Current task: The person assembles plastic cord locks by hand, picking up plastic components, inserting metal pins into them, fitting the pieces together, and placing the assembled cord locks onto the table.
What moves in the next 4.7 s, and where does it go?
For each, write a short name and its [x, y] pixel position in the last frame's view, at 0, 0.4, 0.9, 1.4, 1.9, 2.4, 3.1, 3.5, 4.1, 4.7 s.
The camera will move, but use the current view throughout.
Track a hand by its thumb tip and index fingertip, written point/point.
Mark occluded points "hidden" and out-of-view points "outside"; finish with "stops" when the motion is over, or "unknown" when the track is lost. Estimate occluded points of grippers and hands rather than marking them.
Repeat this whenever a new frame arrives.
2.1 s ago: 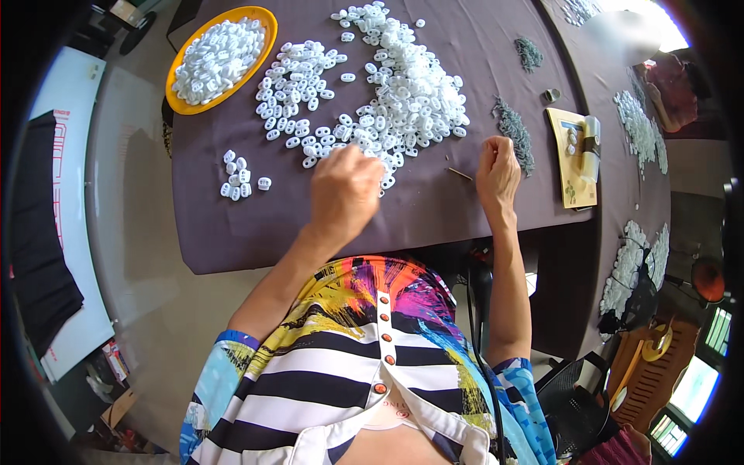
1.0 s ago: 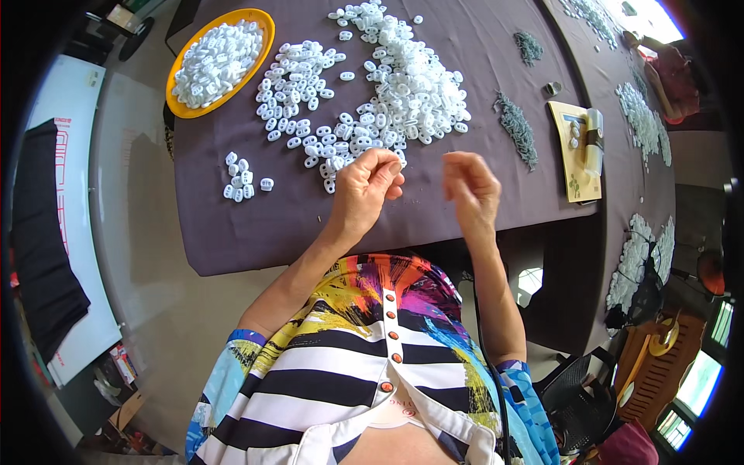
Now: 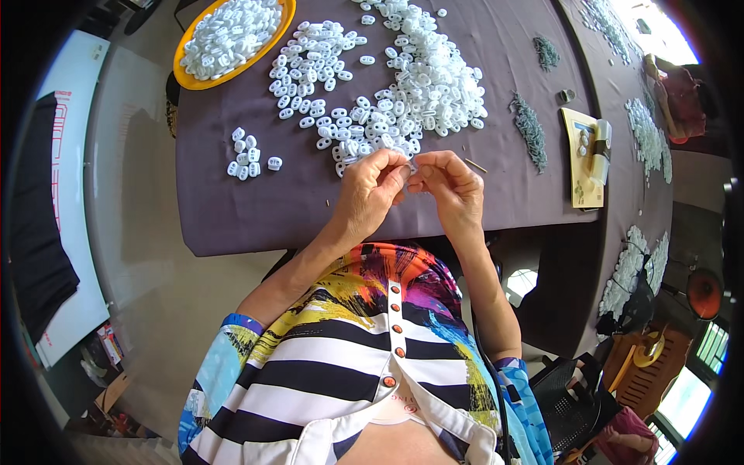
small white cord lock plunger: [412, 167] [411, 168] [409, 171] [410, 171] [407, 174] [405, 172] [401, 179] [373, 163] [363, 158] [377, 162]
left hand: [405, 169]/[408, 170] [405, 170]/[405, 171] [402, 176]/[404, 172] [402, 175]/[403, 172] [399, 175]/[401, 172] [397, 173]/[397, 170] [396, 176]/[396, 175] [372, 165]/[376, 169] [362, 158]/[365, 163] [374, 157]/[377, 160]
right hand: [426, 167]/[419, 158] [422, 168]/[416, 160] [421, 171]/[414, 166] [420, 173]/[412, 166] [418, 172]/[408, 166] [412, 173]/[407, 163] [408, 178]/[403, 177] [399, 158]/[396, 154] [393, 139]/[399, 134] [400, 151]/[404, 143]

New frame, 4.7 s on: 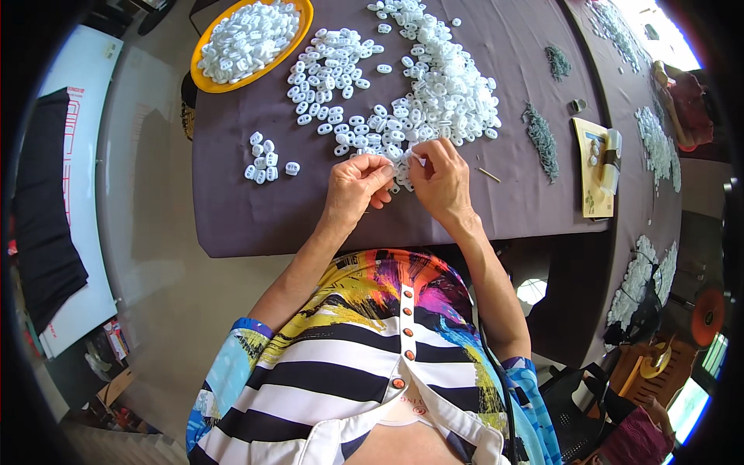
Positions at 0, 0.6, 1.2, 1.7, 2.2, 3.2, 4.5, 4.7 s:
white oval cord lock shell: [416, 158] [413, 163] [418, 156] [417, 156] [414, 159] [411, 158] [434, 165] [433, 167]
small white cord lock plunger: [393, 170] [405, 169] [407, 172] [407, 173] [409, 167] [407, 164] hidden hidden
left hand: [390, 165]/[392, 168] [401, 164]/[404, 168] [405, 163]/[407, 167] [403, 163]/[404, 171] [407, 163]/[410, 168] [407, 159]/[410, 162] [416, 192]/[409, 188] [407, 178]/[403, 177]
right hand: [415, 159]/[418, 152] [415, 167]/[413, 161] [424, 160]/[424, 149] [420, 163]/[421, 150] [421, 162]/[421, 152] [419, 162]/[418, 154] [442, 170]/[441, 159] [439, 169]/[437, 158]

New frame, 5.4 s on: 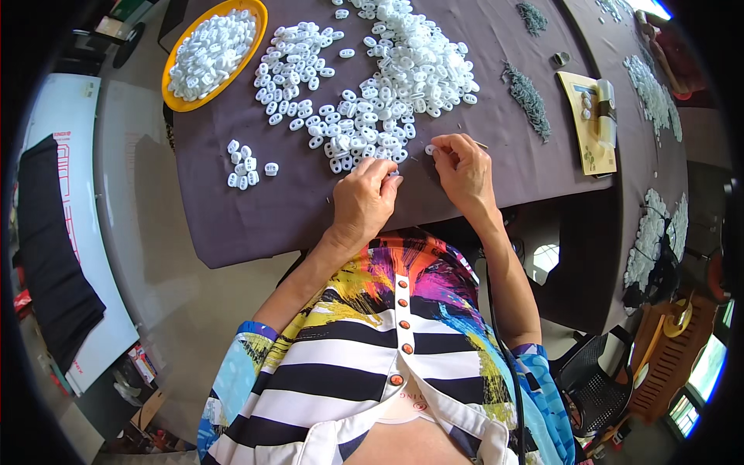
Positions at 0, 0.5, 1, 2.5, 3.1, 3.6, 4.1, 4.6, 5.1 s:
white oval cord lock shell: [430, 150] [430, 152] [430, 155] [430, 155] [430, 155] [430, 155] [430, 154] [422, 158] [401, 173]
left hand: [396, 177]/[393, 170] [390, 175]/[387, 166] [392, 174]/[391, 173] [385, 184]/[386, 180] [385, 180]/[388, 185] [385, 182]/[389, 185] [384, 178]/[387, 181] [392, 175]/[395, 178] [393, 181]/[396, 185]
right hand: [440, 150]/[440, 141] [418, 156]/[418, 151] [413, 171]/[414, 169] [403, 180]/[395, 176] [398, 180]/[393, 173] [397, 180]/[394, 182] [433, 153]/[433, 141] [425, 157]/[422, 153] [410, 168]/[403, 161]

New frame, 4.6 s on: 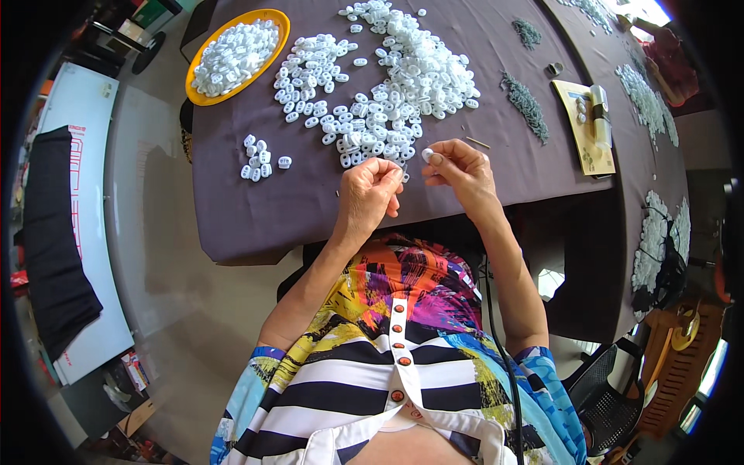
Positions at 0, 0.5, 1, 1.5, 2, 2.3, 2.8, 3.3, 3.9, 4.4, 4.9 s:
white oval cord lock shell: [428, 155] [408, 166] [404, 170] [405, 171] [403, 171] [403, 172] [399, 171] [395, 170] [396, 166] [396, 166] [400, 175]
right hand: [430, 156]/[428, 153] [417, 164]/[410, 158] [412, 169]/[405, 164] [413, 169]/[406, 164] [414, 168]/[407, 162] [413, 170]/[404, 165] [411, 168]/[401, 164] [395, 186]/[392, 159] [401, 177]/[393, 157] [396, 178]/[390, 158] [394, 189]/[394, 163]

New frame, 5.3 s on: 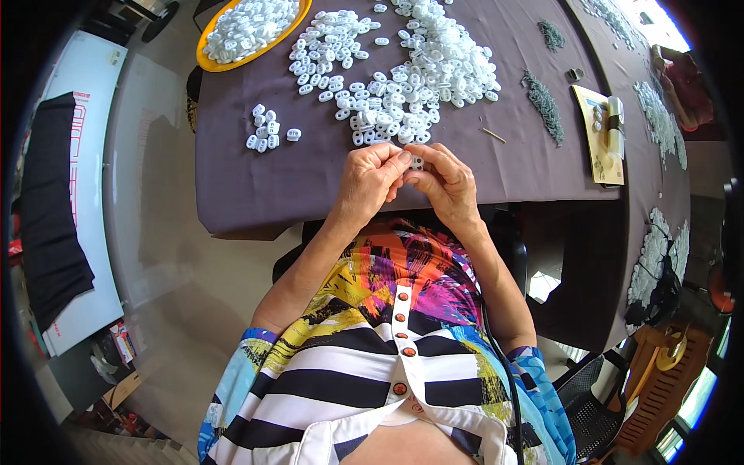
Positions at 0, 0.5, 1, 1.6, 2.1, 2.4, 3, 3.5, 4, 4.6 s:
white oval cord lock shell: [416, 163] [418, 163] [420, 159] [407, 154] [406, 152] [397, 147] [386, 147] [386, 137] [388, 136] [397, 142]
left hand: [408, 152]/[410, 169] [411, 156]/[413, 170] [413, 155]/[414, 168] [400, 150]/[404, 160] [394, 145]/[399, 155] [386, 142]/[393, 152] [379, 143]/[385, 154] [382, 131]/[390, 142] [382, 131]/[389, 141] [393, 136]/[397, 146]
right hand: [406, 177]/[409, 149] [409, 173]/[411, 152] [409, 170]/[414, 147] [410, 163]/[415, 148] [408, 165]/[417, 151] [412, 159]/[415, 144] [452, 142]/[452, 131] [491, 130]/[494, 129] [410, 150]/[411, 151] [414, 147]/[412, 144]

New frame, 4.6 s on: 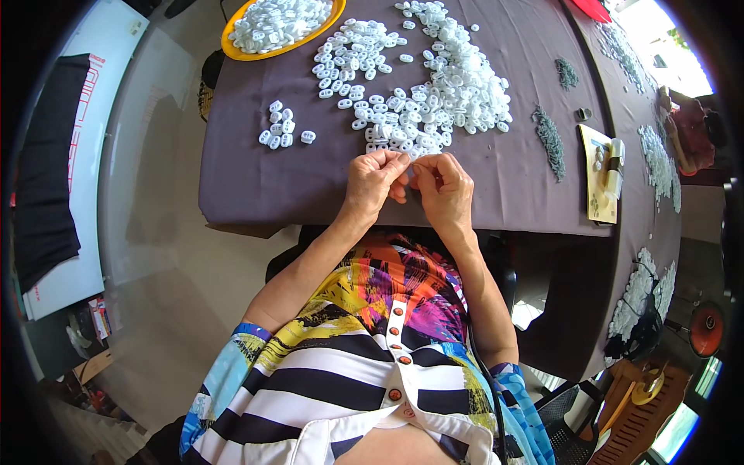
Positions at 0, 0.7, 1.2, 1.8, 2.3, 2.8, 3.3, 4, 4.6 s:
left hand: [405, 152]/[407, 163] [402, 152]/[406, 163] [405, 152]/[409, 155] [399, 154]/[403, 162] [404, 160]/[407, 172] [405, 165]/[410, 174] [407, 157]/[412, 168] [394, 160]/[399, 170] [390, 161]/[392, 170]
right hand: [423, 167]/[423, 163] [427, 167]/[425, 167] [412, 157]/[410, 168] [433, 169]/[439, 172] [452, 167]/[463, 165] [424, 172]/[429, 167] [438, 158]/[442, 152] [495, 153]/[496, 152] [494, 156]/[495, 153]

